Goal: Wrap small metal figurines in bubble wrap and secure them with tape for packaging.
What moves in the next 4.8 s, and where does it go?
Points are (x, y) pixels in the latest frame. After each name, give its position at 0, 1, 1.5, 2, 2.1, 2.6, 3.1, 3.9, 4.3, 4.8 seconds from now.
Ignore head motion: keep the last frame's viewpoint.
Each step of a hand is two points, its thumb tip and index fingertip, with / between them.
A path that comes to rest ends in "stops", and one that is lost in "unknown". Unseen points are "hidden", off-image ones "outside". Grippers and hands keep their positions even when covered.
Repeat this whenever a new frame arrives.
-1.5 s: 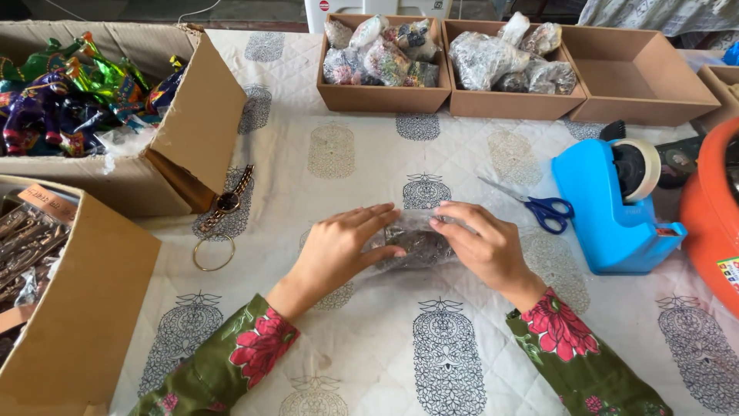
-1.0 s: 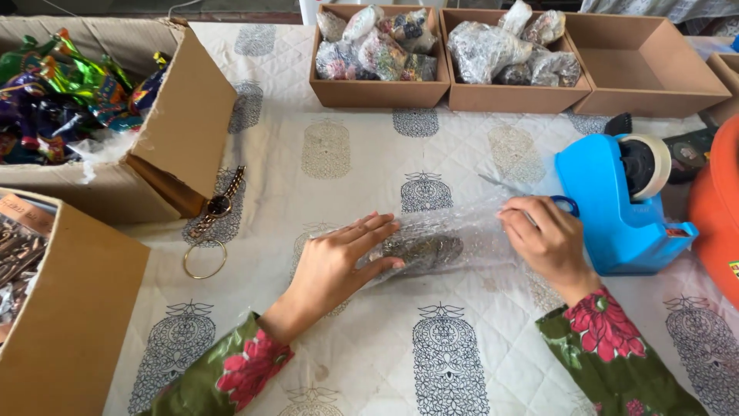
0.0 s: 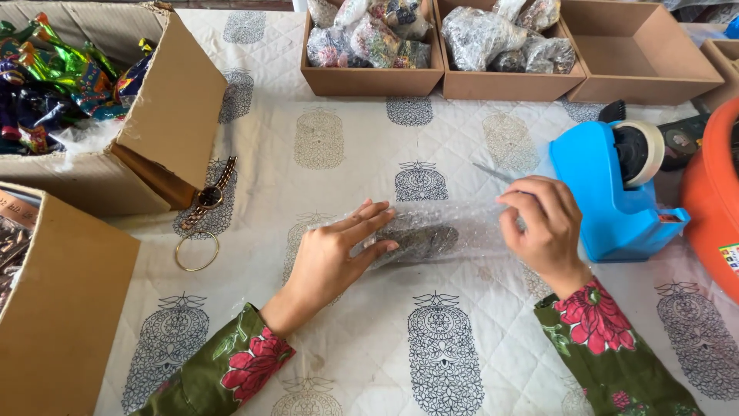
small metal figurine: (419, 243) (399, 238) (402, 238) (399, 236) (398, 236) (398, 212) (398, 217) (397, 247) (418, 245) (428, 224)
clear bubble wrap sheet: (421, 235) (391, 238) (396, 235) (393, 234) (394, 234) (398, 210) (396, 212) (403, 245) (412, 233) (432, 216)
left hand: (391, 248)/(389, 215) (347, 222)/(356, 202) (367, 232)/(362, 195) (349, 233)/(360, 203) (347, 233)/(361, 204) (373, 172)/(377, 141) (378, 176)/(374, 176) (379, 228)/(379, 219) (390, 252)/(393, 236) (403, 201)/(415, 186)
right hand: (505, 201)/(504, 205) (437, 237)/(423, 215) (435, 237)/(436, 224) (436, 234)/(432, 220) (437, 233)/(431, 216) (440, 234)/(428, 217) (432, 245)/(422, 213) (396, 291)/(395, 236) (448, 229)/(457, 206) (501, 185)/(499, 185)

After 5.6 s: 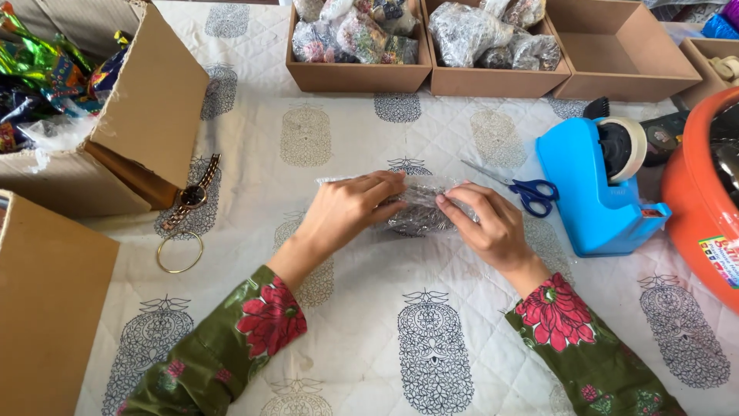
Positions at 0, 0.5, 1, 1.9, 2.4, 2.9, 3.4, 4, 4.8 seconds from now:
small metal figurine: (413, 216) (412, 215) (413, 209) (409, 202) (407, 197) (416, 204) stops
clear bubble wrap sheet: (413, 206) (414, 207) (424, 199) (418, 195) (416, 189) (428, 197) (428, 195) (425, 194) (423, 198)
strip of clear tape: hidden hidden hidden hidden hidden hidden hidden (638, 173) (634, 227)
left hand: (396, 200)/(397, 185) (392, 232)/(402, 187) (396, 229)/(396, 186) (397, 228)/(383, 169) (392, 217)/(375, 165) (396, 226)/(382, 175) stops
right hand: (450, 206)/(440, 199) (476, 200)/(447, 194) (500, 184)/(509, 155) (467, 196)/(464, 191) (412, 244)/(403, 204) (623, 168)/(626, 156) (627, 194)/(646, 199) (655, 182)/(654, 179) (637, 233)/(653, 239)

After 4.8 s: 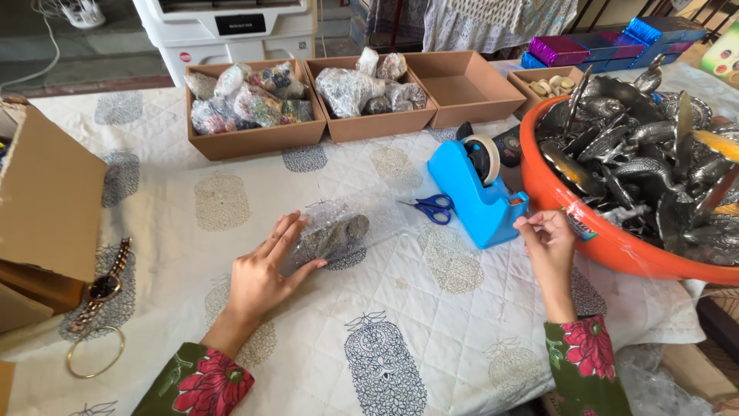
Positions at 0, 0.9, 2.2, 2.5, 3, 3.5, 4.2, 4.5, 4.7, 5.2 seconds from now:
small metal figurine: (333, 238) (320, 242) (324, 239) (324, 236) (322, 234) (323, 233) (319, 237) (316, 245) (320, 246) (327, 243)
clear bubble wrap sheet: (341, 231) (323, 233) (331, 229) (332, 227) (329, 226) (333, 225) (323, 231) (313, 245) (318, 244) (326, 239)
strip of clear tape: (516, 216) (326, 228) (332, 232) (327, 234) (329, 238) (331, 242) hidden hidden hidden hidden
left hand: (321, 261)/(300, 219) (322, 265)/(302, 224) (323, 263)/(303, 221) (323, 260)/(301, 220) (320, 256)/(300, 217) (320, 257)/(297, 216) (319, 258)/(296, 213) (249, 223)/(261, 200) (277, 252)/(280, 220) (315, 253)/(305, 234)
right hand: (519, 220)/(531, 222) (336, 223)/(342, 217) (337, 231)/(351, 230) (332, 233)/(358, 237) (332, 237)/(359, 243) (337, 244)/(364, 244) (330, 255)/(324, 225) (339, 242)/(328, 224) (333, 265)/(327, 225) (330, 268)/(340, 234)

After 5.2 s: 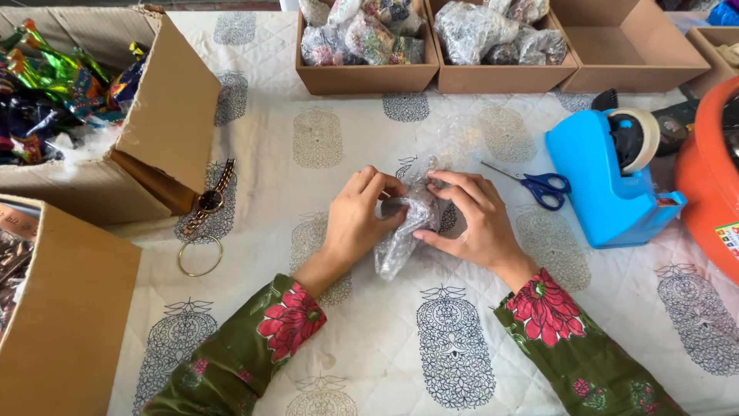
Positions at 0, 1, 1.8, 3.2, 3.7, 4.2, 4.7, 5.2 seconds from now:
small metal figurine: (420, 206) (418, 189) (420, 188) (416, 186) (415, 184) (415, 183) (413, 191) (420, 180)
clear bubble wrap sheet: (420, 201) (419, 164) (422, 160) (417, 155) (414, 155) (414, 151) (411, 156) (423, 141)
left hand: (405, 212)/(399, 192) (400, 213)/(393, 188) (408, 223)/(405, 186) (407, 212)/(398, 187) (410, 213)/(400, 185) (405, 209)/(402, 186) (387, 174)/(373, 163) (411, 197)/(398, 156)
right hand: (419, 232)/(436, 199) (415, 227)/(420, 178) (429, 204)/(444, 188) (425, 210)/(438, 190) (424, 203)/(438, 188) (422, 198)/(442, 192) (443, 185)/(438, 170) (435, 198)/(457, 152)

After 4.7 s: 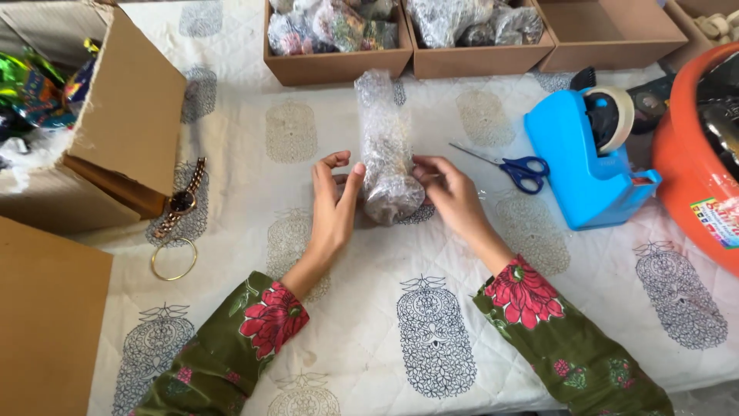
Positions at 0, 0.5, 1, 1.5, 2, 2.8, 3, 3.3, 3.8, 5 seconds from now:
small metal figurine: (391, 185) (396, 174) (400, 199) (391, 202) (393, 199) (390, 200) (380, 195) (391, 163) (397, 170) (396, 170)
clear bubble wrap sheet: (387, 150) (396, 135) (403, 191) (391, 190) (393, 182) (388, 188) (378, 184) (394, 150) (402, 144) (396, 142)
left hand: (362, 170)/(348, 160) (387, 192)/(372, 151) (387, 248)/(372, 158) (359, 249)/(370, 158) (377, 171)/(358, 109) (324, 242)/(324, 195) (365, 239)/(364, 185) (378, 206)/(360, 166) (393, 161)/(377, 128) (397, 148)/(390, 146)
right hand: (420, 177)/(415, 162) (411, 191)/(429, 144) (406, 228)/(410, 169) (410, 223)/(405, 157) (405, 165)/(416, 141) (450, 219)/(441, 170) (410, 226)/(402, 190) (409, 194)/(392, 152) (417, 151)/(418, 116) (400, 116)/(406, 103)

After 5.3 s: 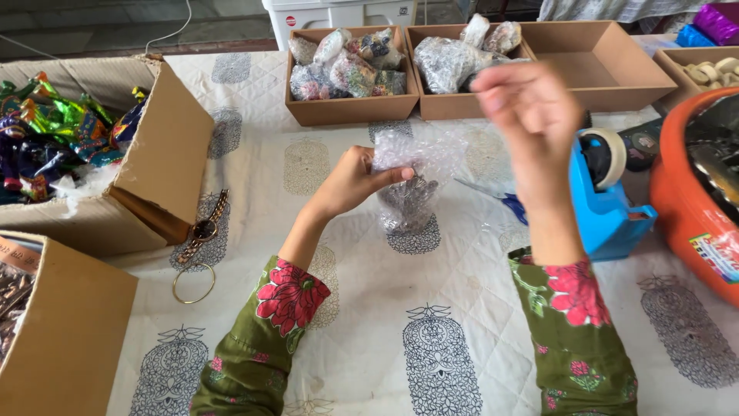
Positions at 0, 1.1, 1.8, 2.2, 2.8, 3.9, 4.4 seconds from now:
small metal figurine: (406, 202) (413, 205) (414, 204) (413, 204) (411, 204) (380, 211) (391, 208)
clear bubble wrap sheet: (412, 173) (416, 180) (418, 180) (416, 180) (416, 179) (392, 169) (404, 164)
strip of clear tape: hidden (627, 188) (636, 207) (641, 231) (645, 252) (378, 202) (382, 200)
left hand: (410, 176)/(404, 172) (411, 167)/(369, 177) (411, 168)/(401, 164) (409, 167)/(401, 162) (411, 168)/(381, 175) (401, 159)/(383, 152) (359, 153)/(331, 163)
right hand: (492, 95)/(493, 82) (627, 197)/(643, 200) (647, 204)/(662, 182) (651, 230)/(667, 230) (659, 250)/(670, 248) (385, 208)/(383, 199) (389, 199)/(390, 193)

